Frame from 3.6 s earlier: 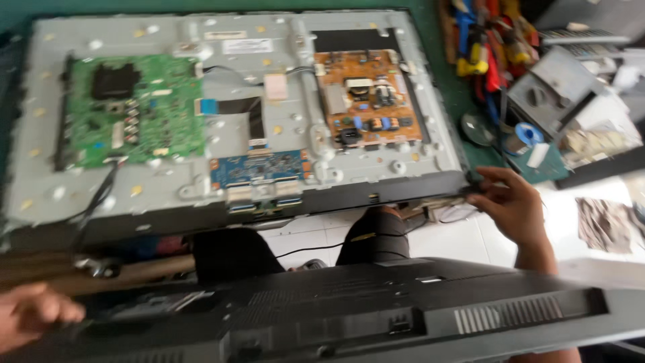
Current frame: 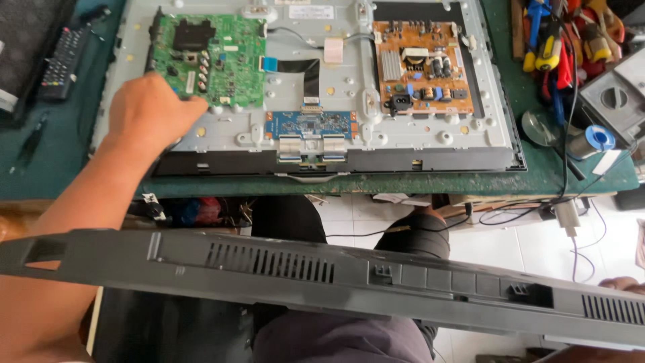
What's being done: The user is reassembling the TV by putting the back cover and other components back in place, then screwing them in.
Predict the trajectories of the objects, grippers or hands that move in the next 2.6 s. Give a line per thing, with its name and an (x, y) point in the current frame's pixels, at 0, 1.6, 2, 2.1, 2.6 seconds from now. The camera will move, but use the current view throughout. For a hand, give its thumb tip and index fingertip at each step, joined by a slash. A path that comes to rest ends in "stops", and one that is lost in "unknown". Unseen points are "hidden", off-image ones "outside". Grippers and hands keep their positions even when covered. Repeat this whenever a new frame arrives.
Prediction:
small white button board with black cable: (152, 205) (166, 210) (161, 212) stops
left hand: (202, 112)/(168, 122) (184, 116)/(167, 133) (185, 114)/(170, 139) (191, 116)/(172, 133) (189, 119)/(169, 131)

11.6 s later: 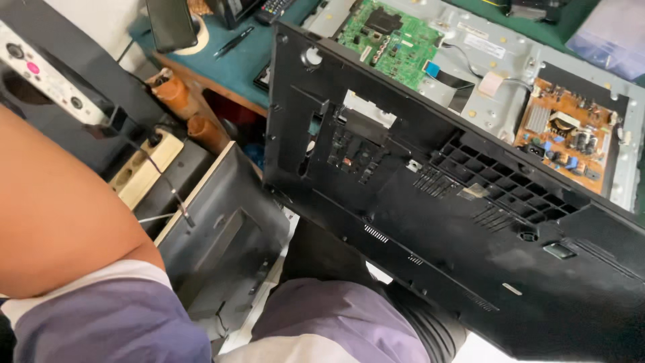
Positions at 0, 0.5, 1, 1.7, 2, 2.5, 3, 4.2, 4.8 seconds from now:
black plastic TV back cover: (453, 222) (453, 222) (453, 222) (453, 222) (453, 222) (453, 222) (453, 222) (453, 222) (461, 208)
small white button board with black cable: hidden (310, 264) (389, 245) (385, 220) (311, 121) (307, 84) (308, 82) (309, 72) (307, 68)

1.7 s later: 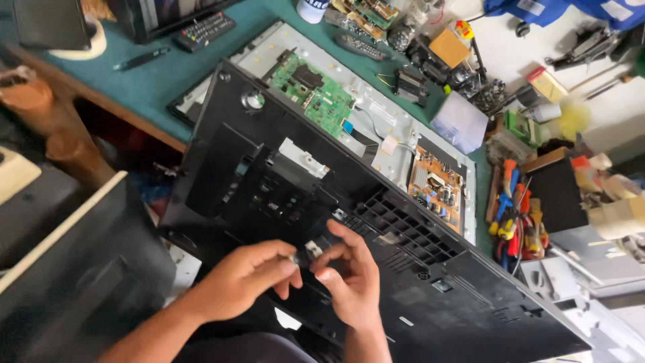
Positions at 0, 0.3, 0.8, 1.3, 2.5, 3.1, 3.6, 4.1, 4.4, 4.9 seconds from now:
black plastic TV back cover: (368, 257) (368, 257) (368, 257) (368, 257) (368, 257) (362, 242) (359, 241) (358, 242) stops
small white button board with black cable: (305, 254) (237, 151) (240, 114) (242, 113) (244, 104) (243, 100) (243, 103) (247, 109) (241, 104) (244, 113)
left hand: (291, 266)/(299, 278) (236, 184)/(250, 175) (230, 148)/(232, 129) (236, 136)/(232, 123) (243, 129)/(236, 125) (242, 128)/(236, 124) (245, 129)/(236, 126) (252, 136)/(241, 127) (239, 126)/(229, 116) (251, 138)/(236, 125)
right hand: (318, 273)/(327, 235) (289, 280)/(288, 255) (282, 289)/(277, 270) (281, 289)/(276, 271) (281, 290)/(278, 272) (402, 213)/(416, 192) (406, 216)/(414, 201) (408, 221)/(417, 204) (407, 220)/(413, 205) (408, 229)/(417, 212)

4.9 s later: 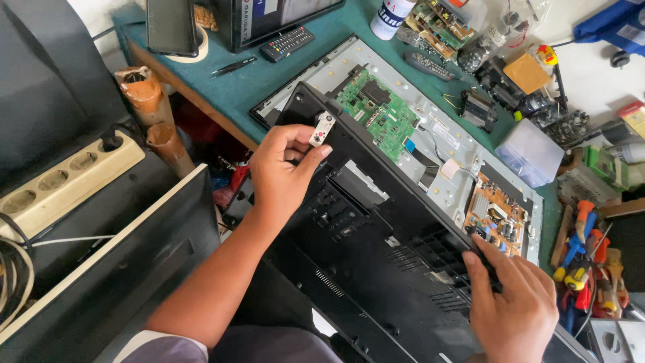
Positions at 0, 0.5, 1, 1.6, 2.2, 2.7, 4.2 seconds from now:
black plastic TV back cover: (405, 270) (405, 271) (405, 273) (409, 271) (406, 263) (414, 267) (402, 288)
small white button board with black cable: (321, 129) (318, 126) (320, 127) (326, 125) (339, 121) (367, 131) (344, 193)
left hand: (324, 153)/(312, 140) (319, 146)/(308, 134) (323, 146)/(311, 137) (322, 145)/(312, 138) (335, 142)/(323, 139) (357, 155)/(329, 115) (339, 212)/(332, 201)
right hand: (470, 264)/(482, 247) (471, 271)/(485, 255) (474, 265)/(487, 252) (479, 259)/(487, 247) (494, 255)/(499, 245) (530, 275)/(536, 265) (526, 350)/(532, 310)

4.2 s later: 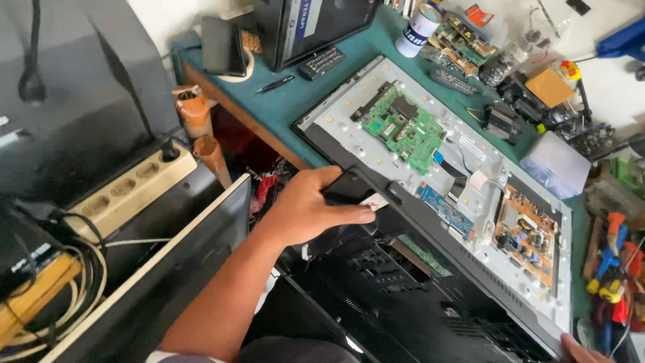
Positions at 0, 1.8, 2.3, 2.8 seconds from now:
black plastic TV back cover: (423, 297) outside outside (529, 212)
small white button board with black cable: (375, 203) hidden hidden (377, 51)
left hand: (371, 220)/(363, 210) (195, 186)/(203, 206) unknown
right hand: outside/(557, 324) outside outside outside

